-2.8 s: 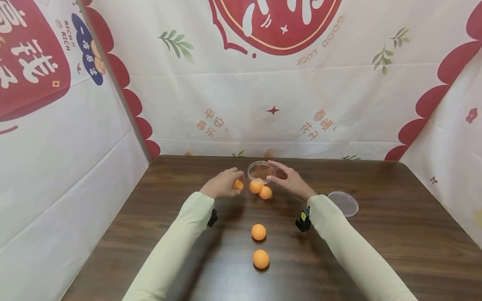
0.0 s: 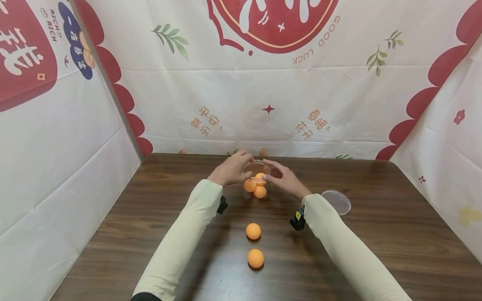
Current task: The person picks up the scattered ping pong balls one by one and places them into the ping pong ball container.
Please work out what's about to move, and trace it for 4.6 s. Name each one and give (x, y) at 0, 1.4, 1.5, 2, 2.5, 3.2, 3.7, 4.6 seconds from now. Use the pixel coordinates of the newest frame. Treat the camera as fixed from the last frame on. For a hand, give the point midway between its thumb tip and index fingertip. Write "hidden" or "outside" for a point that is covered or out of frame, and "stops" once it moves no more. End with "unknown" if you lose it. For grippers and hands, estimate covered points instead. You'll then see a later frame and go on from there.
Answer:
left hand: (260, 169) (255, 182) (257, 186) (264, 205) (269, 222) (267, 233) (266, 234) (264, 226)

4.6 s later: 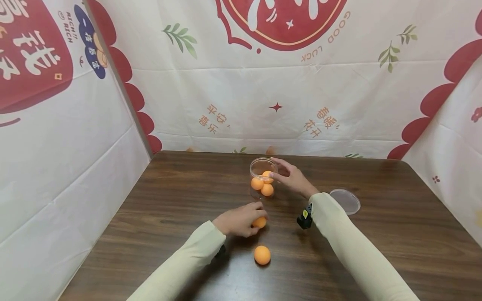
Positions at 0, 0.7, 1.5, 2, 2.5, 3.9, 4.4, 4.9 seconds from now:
orange ping pong ball: (259, 221) (254, 204) (245, 181) (238, 169) (243, 159) (259, 167) (259, 173) (265, 180)
left hand: (271, 224) (266, 206) (258, 184) (250, 171) (255, 160) (271, 168) stops

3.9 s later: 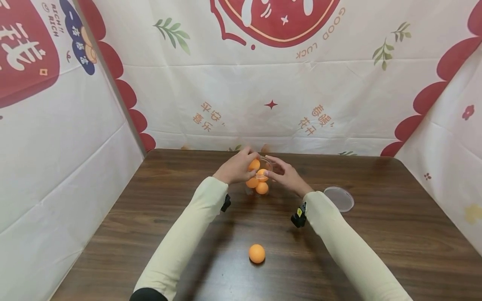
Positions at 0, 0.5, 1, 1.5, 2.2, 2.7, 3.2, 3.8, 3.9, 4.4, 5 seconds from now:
orange ping pong ball: (254, 166) (254, 171) (260, 179) stops
orange ping pong ball: (257, 253) (257, 253) (257, 253) (257, 253) (257, 253) (257, 253) (257, 253) (259, 259) (259, 259) (257, 252) (245, 220)
left hand: (266, 166) (265, 167) (265, 167) (256, 172) (257, 195) (264, 220) (270, 248) (272, 262) (272, 263) (269, 255) (256, 222)

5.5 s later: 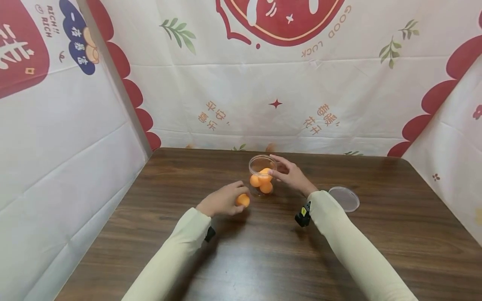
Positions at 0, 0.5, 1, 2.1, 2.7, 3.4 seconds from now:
orange ping pong ball: (242, 201) (237, 183) (238, 172) (254, 152) (261, 166) (259, 170)
left hand: (255, 202) (249, 185) (249, 174) (266, 153) (272, 167) (270, 167)

